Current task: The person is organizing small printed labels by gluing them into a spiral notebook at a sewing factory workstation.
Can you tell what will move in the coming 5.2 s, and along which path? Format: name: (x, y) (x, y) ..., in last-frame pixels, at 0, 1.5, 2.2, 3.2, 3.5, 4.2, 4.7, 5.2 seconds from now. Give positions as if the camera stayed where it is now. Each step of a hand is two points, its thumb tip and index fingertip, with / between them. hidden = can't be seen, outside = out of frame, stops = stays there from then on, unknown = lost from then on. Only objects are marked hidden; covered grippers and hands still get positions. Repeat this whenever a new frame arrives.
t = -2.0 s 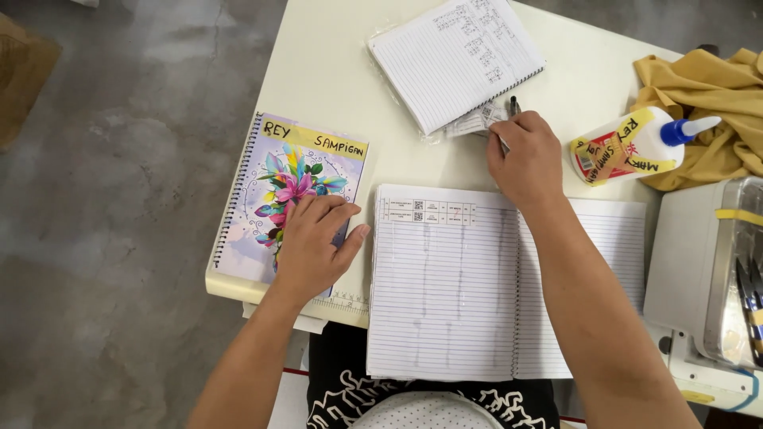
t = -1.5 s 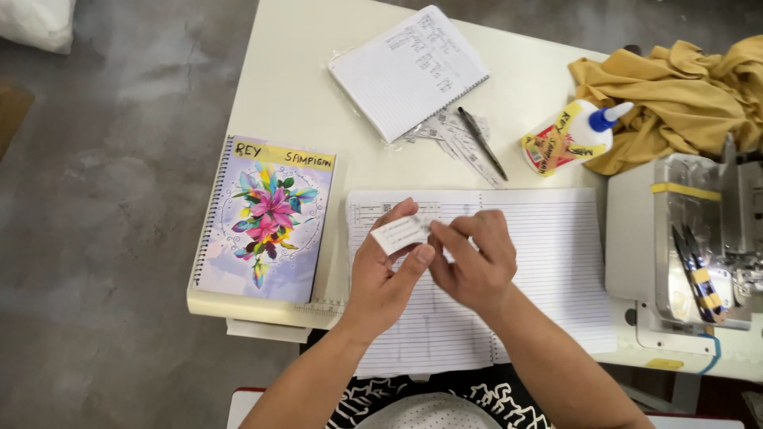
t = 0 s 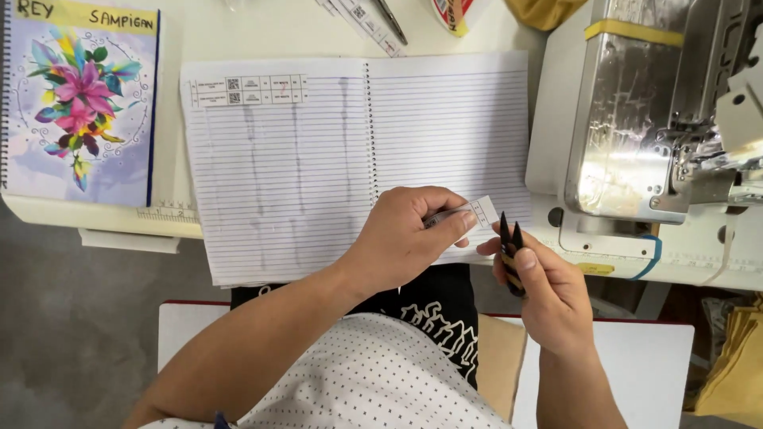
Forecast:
black and yellow thread snips: (511, 254) (496, 244) (494, 239) (632, 232) (652, 255) (315, 212) (327, 156) (339, 102)
double-row printed label strip: (470, 214) (466, 219) (460, 224) (395, 207) (314, 232) (222, 192) (242, 164) (252, 123)
left hand: (473, 215)/(471, 236) (469, 215)/(484, 217) (472, 219)/(485, 225) (414, 209)/(419, 209) (324, 208)/(331, 196) (175, 160)/(168, 149) (181, 156)/(174, 154) (188, 115)/(187, 121)
right hand: (524, 253)/(497, 227) (504, 241)/(488, 227) (501, 235)/(488, 217) (626, 239)/(653, 236) (624, 264)/(662, 265) (274, 234)/(274, 224) (297, 183)/(294, 176) (308, 122)/(324, 127)

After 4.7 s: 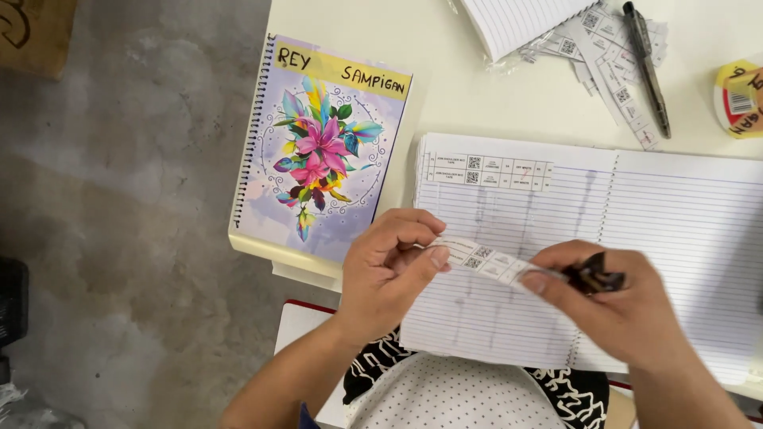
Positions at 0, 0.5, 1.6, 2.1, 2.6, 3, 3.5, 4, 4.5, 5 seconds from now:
black and yellow thread snips: (593, 276) (594, 204) (586, 194) (608, 193) (626, 189) (588, 164) (615, 180) (715, 276) (694, 314) (698, 271)
double-row printed label strip: (486, 260) (486, 206) (484, 201) (486, 201) (486, 200) (485, 199) (487, 196) (497, 205) stops
single-row printed label strip: (625, 100) (625, 100) (625, 100) (625, 100) (625, 100) (625, 100) (625, 100) (625, 100) (625, 100) (625, 133)
left hand: (442, 252)/(436, 249) (435, 196)/(430, 200) (428, 191)/(420, 202) (437, 190)/(408, 175) (426, 181)/(399, 174) (466, 179)/(428, 149) (440, 185)/(393, 144) (472, 136)/(484, 135) (600, 89)/(607, 73) (636, 129)/(630, 131)
right hand: (532, 284)/(529, 275) (536, 206)/(553, 214) (524, 199)/(554, 210) (541, 202)/(575, 187) (558, 196)/(593, 181) (523, 184)/(584, 143) (546, 207)/(615, 151) (647, 265)/(700, 238) (643, 311)/(688, 283) (694, 288)/(713, 259)

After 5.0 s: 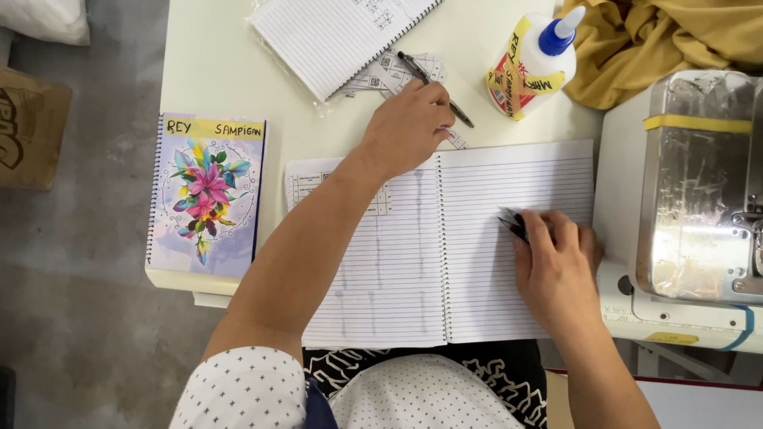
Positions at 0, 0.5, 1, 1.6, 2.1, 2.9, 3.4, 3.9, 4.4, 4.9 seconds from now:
single-row printed label strip: (451, 135) (404, 196) (340, 279) (342, 230) (346, 225) (346, 224) (339, 223) stops
left hand: (446, 129)/(446, 132) (450, 198)/(447, 199) (311, 275)/(311, 282) (290, 227)/(291, 242) (302, 227)/(292, 235) (300, 225)/(291, 234) (290, 215)/(269, 210) (295, 212)/(269, 199) (335, 223)/(294, 190) (334, 217)/(290, 180)
right hand: (522, 243)/(527, 215) (464, 225)/(491, 177) (367, 290)/(367, 285) (393, 231)/(395, 232) (391, 224)/(398, 226) (391, 222)/(399, 228) (392, 221)/(416, 202) (396, 217)/(420, 192) (349, 219)/(382, 167) (364, 217)/(408, 160)

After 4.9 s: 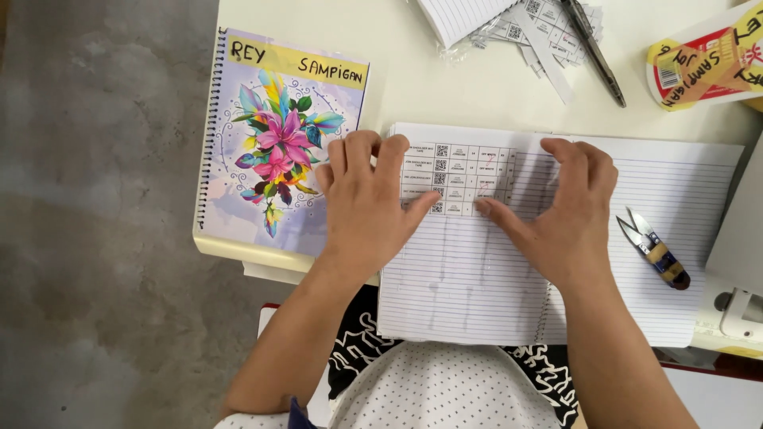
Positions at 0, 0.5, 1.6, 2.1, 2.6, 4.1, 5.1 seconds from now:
black and yellow thread snips: (655, 249) (655, 249) (655, 249) (655, 249) (655, 249) (637, 238) (670, 296)
single-row printed label strip: hidden hidden hidden hidden (541, 63) (549, 294) (658, 296)
left hand: (437, 198)/(401, 151) (406, 198)/(374, 154) (316, 185)/(317, 191) (362, 194)/(343, 195) (361, 204)/(343, 202) (564, 308)/(549, 302) (648, 299)/(655, 305)
right hand: (481, 206)/(547, 144) (498, 208)/(554, 151) (545, 91)/(570, 86) (558, 85)/(563, 84) (543, 75)/(548, 68) (635, 257)/(661, 236) (674, 302)/(657, 277)

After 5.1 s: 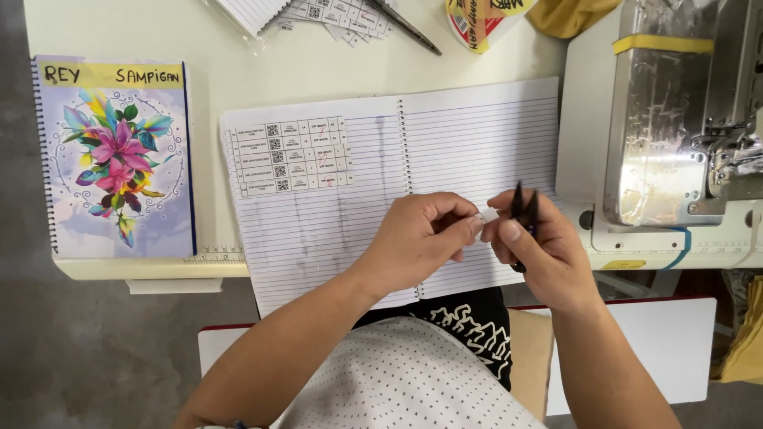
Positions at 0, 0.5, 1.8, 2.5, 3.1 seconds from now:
black and yellow thread snips: (522, 224) (505, 239) (506, 189) (523, 197) (523, 197)
single-row printed label strip: (482, 220) (486, 212) (413, 229) (302, 242) (290, 200)
left hand: (472, 225)/(483, 230) (480, 213)/(490, 221) (413, 239)/(421, 228) (246, 244)/(244, 248) (235, 206)/(234, 212)
right hand: (508, 225)/(494, 206) (513, 219)/(479, 227) (496, 189)/(513, 175) (356, 245)/(352, 235) (343, 192)/(352, 179)

